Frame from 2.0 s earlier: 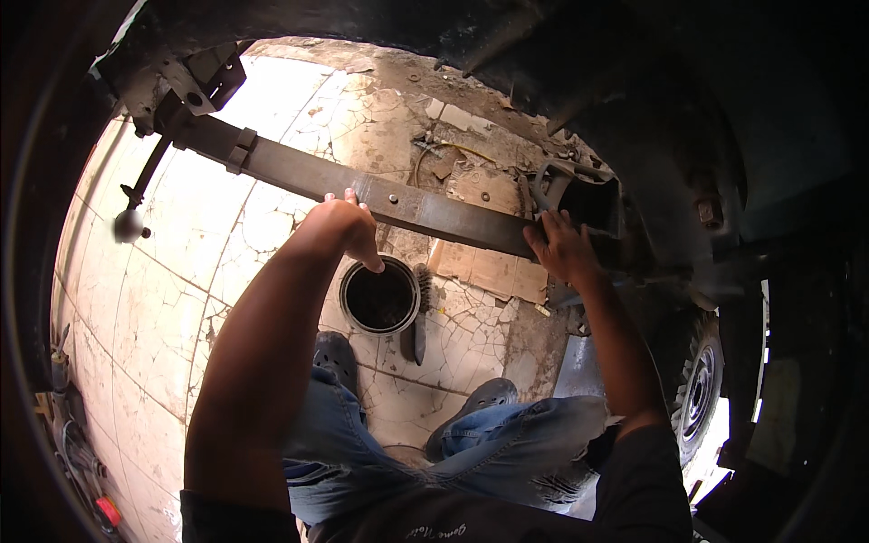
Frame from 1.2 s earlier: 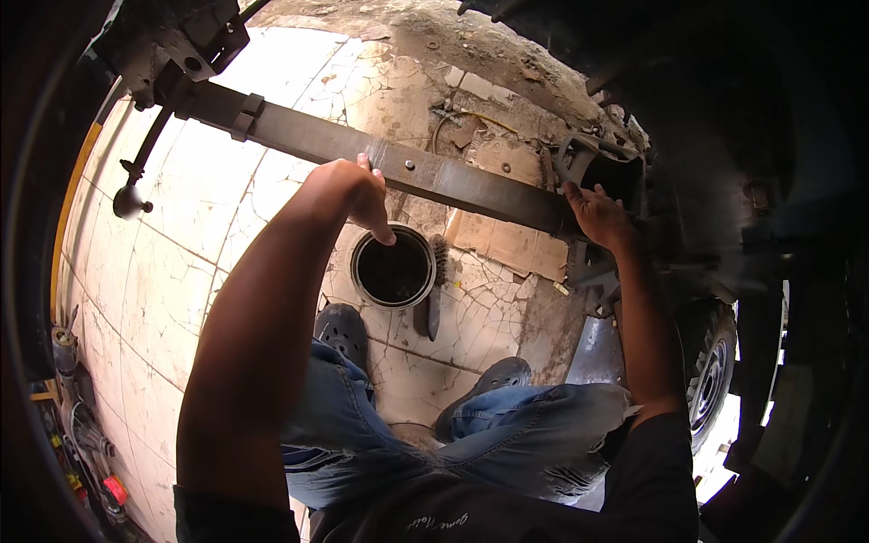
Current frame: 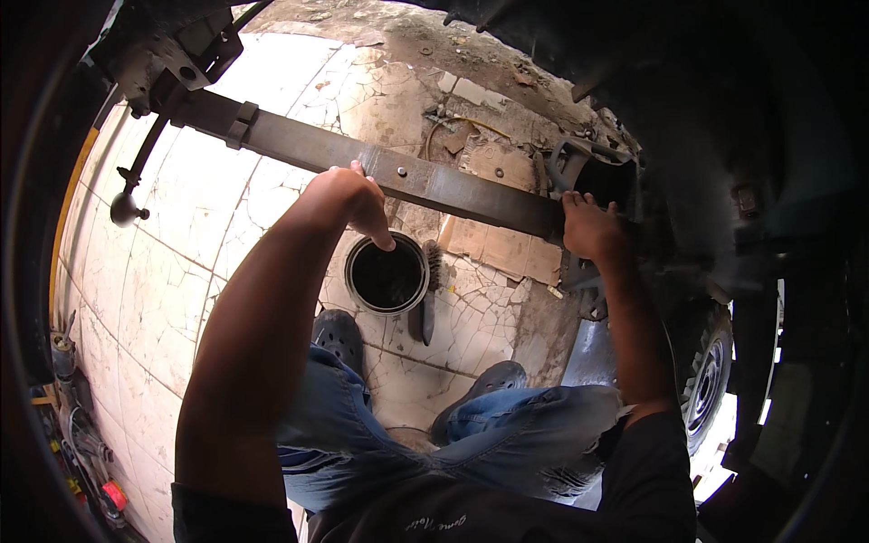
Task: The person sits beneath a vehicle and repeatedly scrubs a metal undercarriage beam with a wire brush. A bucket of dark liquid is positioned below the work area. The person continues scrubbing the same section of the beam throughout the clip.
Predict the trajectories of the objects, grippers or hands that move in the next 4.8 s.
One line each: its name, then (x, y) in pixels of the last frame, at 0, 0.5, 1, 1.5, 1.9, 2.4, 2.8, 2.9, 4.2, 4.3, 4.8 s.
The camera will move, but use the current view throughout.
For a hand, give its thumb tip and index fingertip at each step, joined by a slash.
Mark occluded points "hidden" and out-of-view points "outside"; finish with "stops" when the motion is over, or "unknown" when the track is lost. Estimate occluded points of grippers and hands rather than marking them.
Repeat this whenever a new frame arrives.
small dark piece of sandpaper: (566, 214) (567, 207) (563, 210) (558, 210) (558, 212) (563, 210) (562, 210) (560, 209) (553, 205) (552, 207) (541, 221)
left hand: (387, 247)/(363, 181) (391, 243)/(368, 185) (387, 243)/(366, 191) (381, 246)/(362, 177) (383, 242)/(364, 178) (386, 237)/(366, 177) (387, 236)/(364, 177) (385, 236)/(363, 177) (372, 227)/(351, 175) (366, 226)/(347, 174) (360, 225)/(345, 174)
right hand: (568, 216)/(570, 191) (570, 218)/(567, 185) (566, 222)/(565, 186) (561, 227)/(557, 186) (563, 230)/(558, 188) (569, 226)/(566, 181) (566, 231)/(563, 191) (565, 223)/(563, 184) (544, 229)/(548, 194) (542, 233)/(546, 195) (541, 248)/(546, 204)

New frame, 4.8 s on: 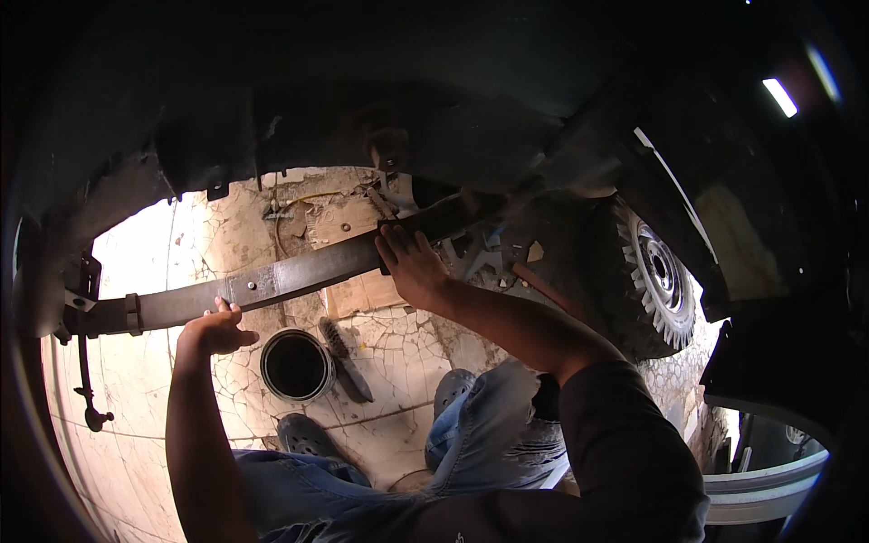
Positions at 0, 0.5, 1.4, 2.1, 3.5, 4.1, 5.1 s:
small dark piece of sandpaper: (387, 248) (392, 252) (405, 254) (402, 230) (400, 234) (397, 235) (397, 242)
right hand: (401, 270)/(382, 233) (410, 276)/(388, 236) (425, 271)/(398, 232) (420, 246)/(393, 212) (421, 253)/(393, 218) (415, 253)/(386, 218) (410, 274)/(389, 222)

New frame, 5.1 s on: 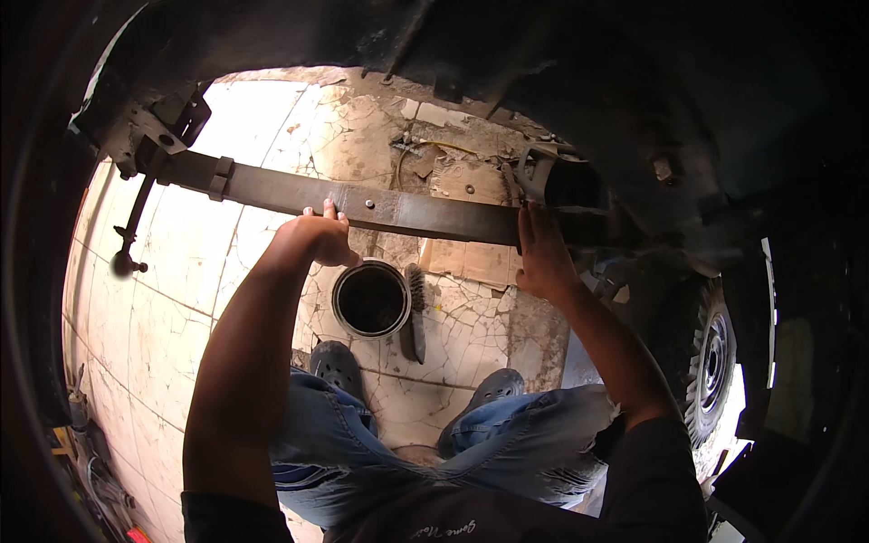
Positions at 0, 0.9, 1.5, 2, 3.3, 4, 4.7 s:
small dark piece of sandpaper: (525, 229) (523, 216) (519, 223) (519, 232) (523, 212) (533, 209) (535, 222)
right hand: (522, 263)/(527, 207) (524, 249)/(524, 196) (502, 270)/(517, 206) (494, 258)/(519, 207) (496, 228)/(520, 193) (503, 222)/(530, 189) (508, 236)/(532, 203)

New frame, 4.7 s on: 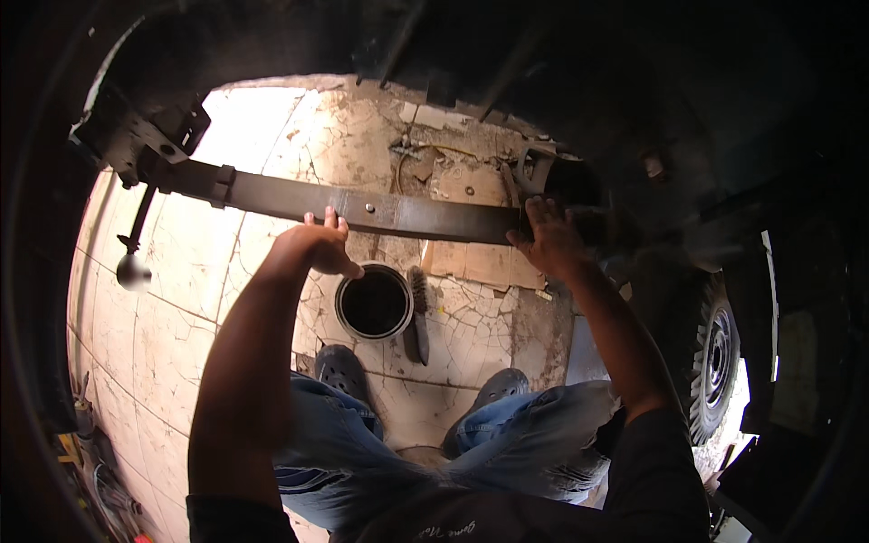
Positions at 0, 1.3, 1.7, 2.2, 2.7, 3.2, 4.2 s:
small dark piece of sandpaper: (535, 217) (538, 236) (530, 227) stops
right hand: (509, 232)/(532, 198) (509, 267)/(533, 219) (507, 263)/(530, 211) (504, 257)/(529, 209) (496, 263)/(521, 214) stops

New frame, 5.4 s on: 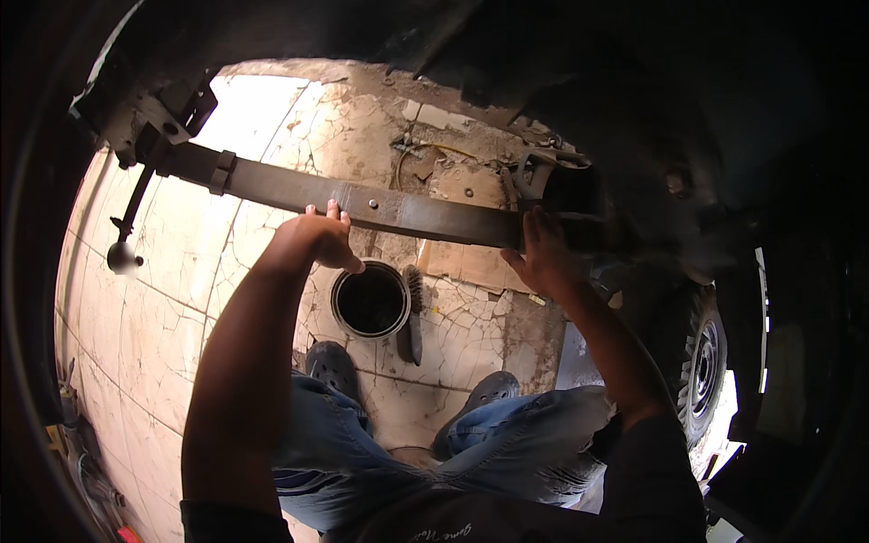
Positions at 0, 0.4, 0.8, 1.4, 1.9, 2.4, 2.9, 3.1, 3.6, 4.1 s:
small dark piece of sandpaper: (531, 228) (535, 216) (535, 212) (536, 241) (528, 239) (532, 236) (530, 234) (526, 231) (517, 239) (515, 223)
right hand: (506, 249)/(531, 210) (507, 234)/(533, 201) (506, 228)/(531, 197) (510, 267)/(538, 221) (510, 284)/(533, 221) (529, 265)/(535, 217) (528, 268)/(532, 220) (521, 268)/(525, 216) (496, 291)/(507, 229) (487, 252)/(505, 208)

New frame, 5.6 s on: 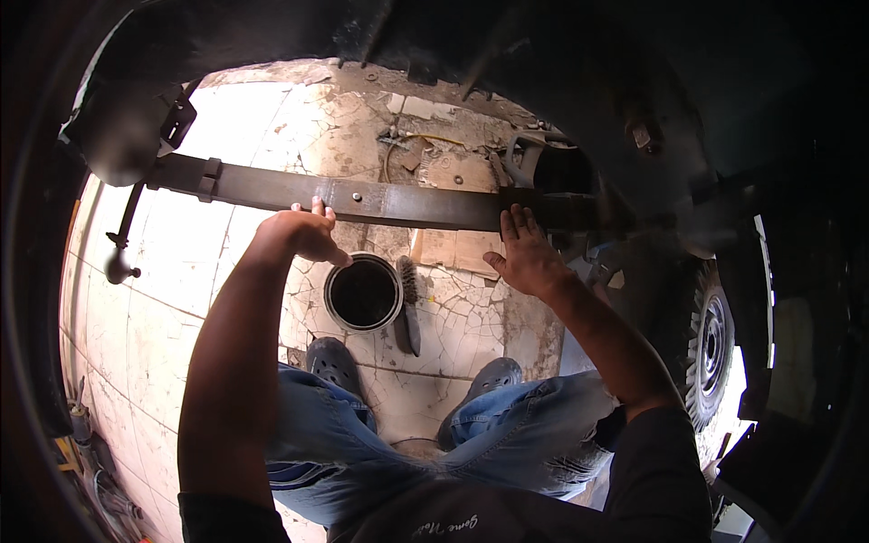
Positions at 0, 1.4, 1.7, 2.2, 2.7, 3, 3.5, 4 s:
small dark piece of sandpaper: (515, 220) (518, 217) (518, 197) (523, 195) (522, 220) (526, 195) (524, 189) (526, 217)
right hand: (488, 250)/(511, 209) (490, 249)/(516, 204) (487, 214)/(514, 179) (491, 220)/(520, 182) (495, 248)/(523, 200) (492, 220)/(520, 177) (492, 209)/(521, 169) (499, 244)/(527, 198)

